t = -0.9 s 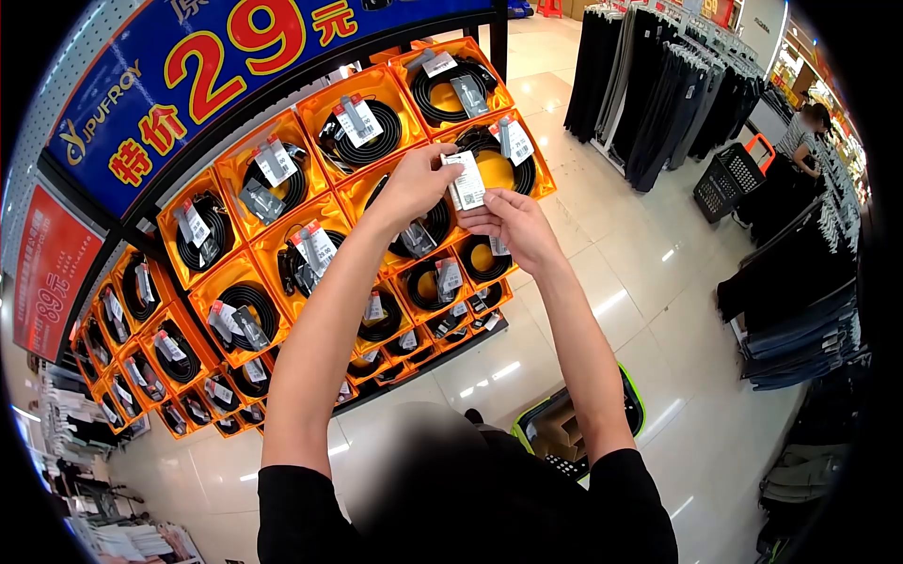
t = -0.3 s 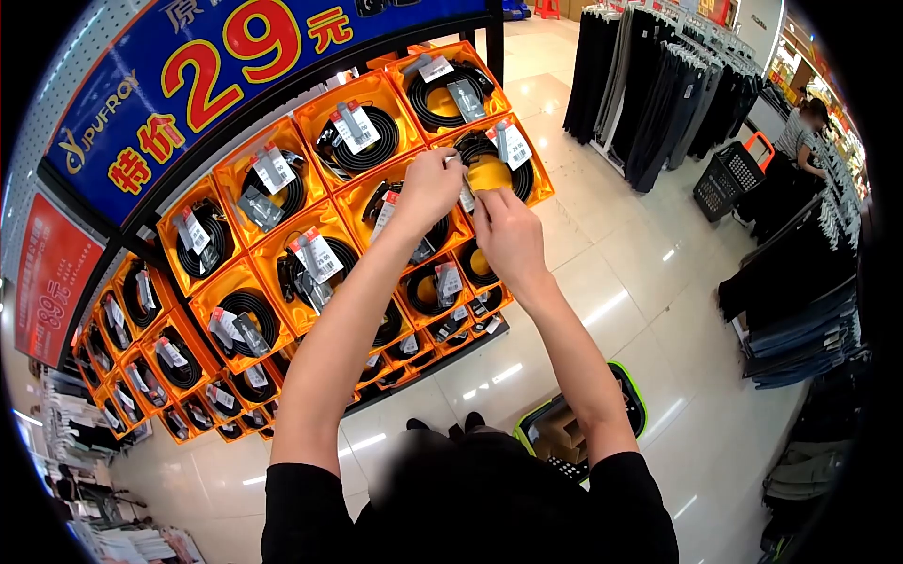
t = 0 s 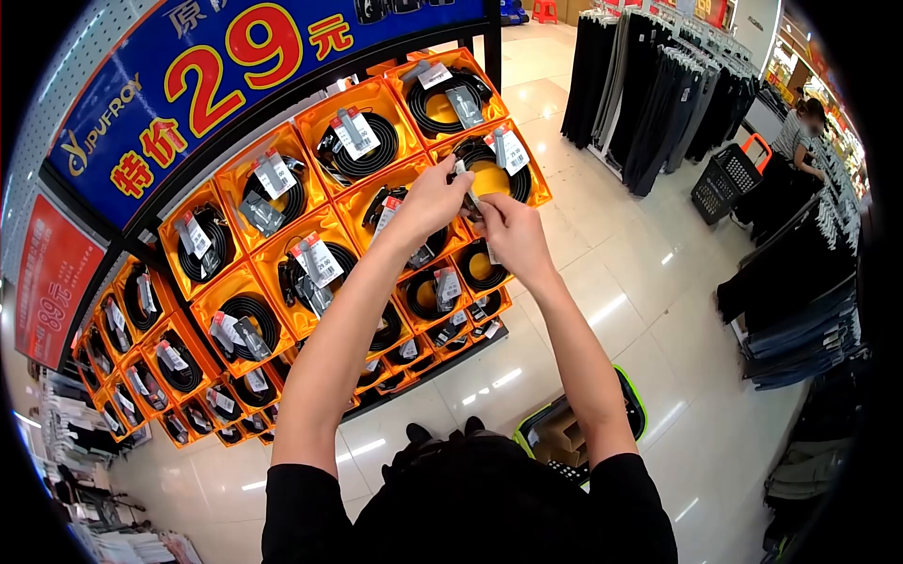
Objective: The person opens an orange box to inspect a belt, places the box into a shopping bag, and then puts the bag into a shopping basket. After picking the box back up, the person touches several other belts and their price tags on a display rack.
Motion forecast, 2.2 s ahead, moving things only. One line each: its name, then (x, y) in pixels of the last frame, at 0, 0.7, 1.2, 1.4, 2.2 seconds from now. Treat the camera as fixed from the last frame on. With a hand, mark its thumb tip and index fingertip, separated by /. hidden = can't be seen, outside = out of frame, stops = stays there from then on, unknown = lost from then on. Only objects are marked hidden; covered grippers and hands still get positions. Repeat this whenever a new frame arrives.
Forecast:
gray and white belt tag: (467, 195) (480, 176) (488, 184) stops
green and black shopping basket: (577, 427) (577, 427) (577, 427) (577, 427) (520, 476)
left hand: (472, 173)/(457, 165) (448, 257)/(430, 223) (384, 408)/(375, 390) (398, 417)/(397, 406) (379, 496)/(383, 487)
right hand: (482, 204)/(478, 202) (497, 181)/(494, 188) (541, 233)/(537, 226) (569, 392)/(572, 398) (493, 518)/(487, 544)

